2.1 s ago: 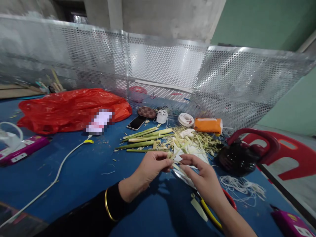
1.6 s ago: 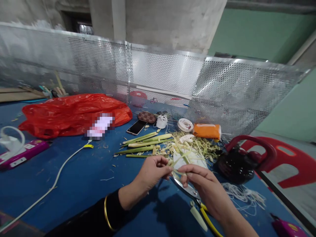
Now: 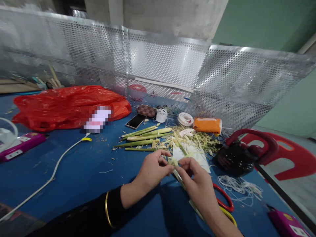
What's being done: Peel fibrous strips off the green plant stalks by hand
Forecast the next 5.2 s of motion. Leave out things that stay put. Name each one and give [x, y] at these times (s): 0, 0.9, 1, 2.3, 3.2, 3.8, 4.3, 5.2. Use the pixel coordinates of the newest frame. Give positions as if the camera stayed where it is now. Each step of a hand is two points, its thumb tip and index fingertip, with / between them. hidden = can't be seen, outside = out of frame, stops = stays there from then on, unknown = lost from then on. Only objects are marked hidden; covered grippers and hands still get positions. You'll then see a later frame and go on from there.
thin green plant stalk strip: [175, 165] [176, 172] [176, 171] [176, 165] [174, 168] [178, 174] [183, 189] [178, 175]
left hand: [174, 169]/[171, 158] [170, 175]/[177, 157] [174, 173]/[175, 161] [177, 168]/[170, 162] [171, 171]/[172, 171] [172, 177]/[174, 177] [187, 201]/[184, 201] [182, 175]/[179, 180]
right hand: [177, 166]/[179, 167] [178, 165]/[178, 171] [186, 161]/[182, 164] [183, 163]/[182, 168] [178, 168]/[180, 167] [180, 165]/[179, 170] [186, 161]/[186, 168] [182, 158]/[181, 164]

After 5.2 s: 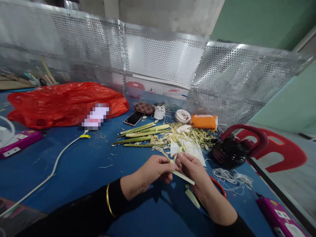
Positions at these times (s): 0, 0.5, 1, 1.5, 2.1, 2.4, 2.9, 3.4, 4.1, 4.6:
thin green plant stalk strip: [175, 168] [175, 165] [164, 159] [167, 159] [165, 155] [173, 158] [174, 159] [173, 166] [171, 178] [174, 182]
left hand: [178, 168]/[176, 173] [178, 162]/[173, 170] [172, 151]/[170, 160] [175, 156]/[170, 160] [171, 152]/[168, 149] [178, 161]/[173, 159] [175, 159]/[170, 158] [178, 163]/[174, 171] [177, 183]/[183, 186] [180, 183]/[179, 191]
right hand: [179, 152]/[178, 158] [178, 154]/[177, 159] [163, 167]/[164, 171] [166, 165]/[167, 175] [169, 164]/[171, 174] [177, 157]/[177, 168] [180, 158]/[182, 170] [176, 156]/[177, 164] [169, 165]/[166, 169] [170, 163]/[173, 168]

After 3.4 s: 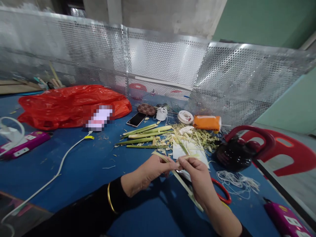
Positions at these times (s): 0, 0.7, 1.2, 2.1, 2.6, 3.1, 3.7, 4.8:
thin green plant stalk strip: [176, 167] [173, 180] [177, 184] [179, 167] [173, 161] [173, 161] [179, 172] [179, 179]
left hand: [180, 165]/[176, 173] [180, 185]/[186, 188] [183, 186]/[182, 193] [179, 159]/[181, 167] [178, 157]/[173, 163] [177, 155]/[173, 161] [183, 173]/[179, 181] [181, 180]/[177, 187]
right hand: [179, 158]/[180, 166] [171, 166]/[169, 171] [173, 165]/[176, 169] [188, 154]/[186, 159] [176, 165]/[181, 179] [178, 164]/[182, 179] [179, 158]/[182, 168] [174, 166]/[174, 171]

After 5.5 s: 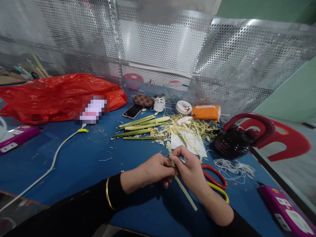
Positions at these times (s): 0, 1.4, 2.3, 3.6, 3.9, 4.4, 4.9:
thin green plant stalk strip: [176, 173] [169, 150] [169, 132] [170, 143] [171, 144] [166, 134] [166, 134]
left hand: [176, 174]/[173, 180] [174, 148]/[172, 153] [174, 134]/[172, 142] [175, 141]/[171, 147] [174, 145]/[168, 151] [168, 123]/[170, 135] [170, 129]/[168, 133]
right hand: [173, 156]/[174, 160] [174, 155]/[176, 165] [170, 128]/[171, 135] [169, 133]/[170, 136] [169, 133]/[169, 136] [172, 131]/[172, 135] [171, 133]/[174, 138]

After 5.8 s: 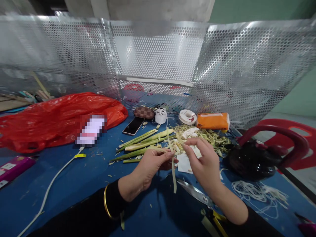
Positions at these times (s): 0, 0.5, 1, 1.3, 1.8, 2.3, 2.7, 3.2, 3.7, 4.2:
thin green plant stalk strip: [173, 160] [171, 156] [170, 156] [170, 157] [170, 153] [172, 153] [175, 159] [175, 162] [176, 172] [174, 159]
left hand: [179, 153]/[177, 155] [177, 155]/[172, 152] [174, 152]/[171, 148] [173, 151]/[171, 147] [173, 151]/[172, 150] [173, 153]/[172, 152] [180, 161]/[176, 165] [181, 165]/[177, 167] [177, 172]/[176, 180] [175, 155]/[175, 161]
right hand: [185, 145]/[185, 149] [172, 160]/[174, 166] [172, 163]/[175, 169] [171, 163]/[174, 170] [174, 153]/[176, 160] [174, 153]/[177, 163] [177, 152]/[179, 160] [175, 152]/[180, 161] [170, 160]/[169, 162] [195, 139]/[193, 140]

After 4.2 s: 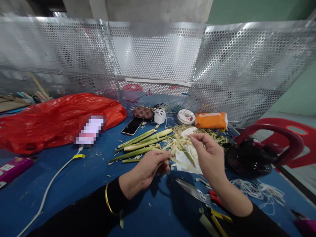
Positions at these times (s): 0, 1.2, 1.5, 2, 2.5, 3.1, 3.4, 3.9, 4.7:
thin green plant stalk strip: [172, 158] [169, 154] [165, 149] [172, 148] [177, 149] [173, 160] [171, 166] [164, 156] [164, 157]
left hand: [174, 155]/[173, 160] [169, 152]/[171, 153] [167, 144]/[169, 147] [172, 155]/[175, 156] [163, 151]/[164, 140] [176, 161]/[178, 162] [180, 166]/[176, 175] [169, 151]/[165, 158] [171, 154]/[170, 157]
right hand: [193, 138]/[191, 140] [173, 155]/[173, 162] [176, 149]/[176, 152] [175, 149]/[173, 151] [183, 143]/[187, 151] [175, 154]/[178, 161] [172, 156]/[177, 162] [171, 167]/[163, 165] [162, 176]/[158, 174]

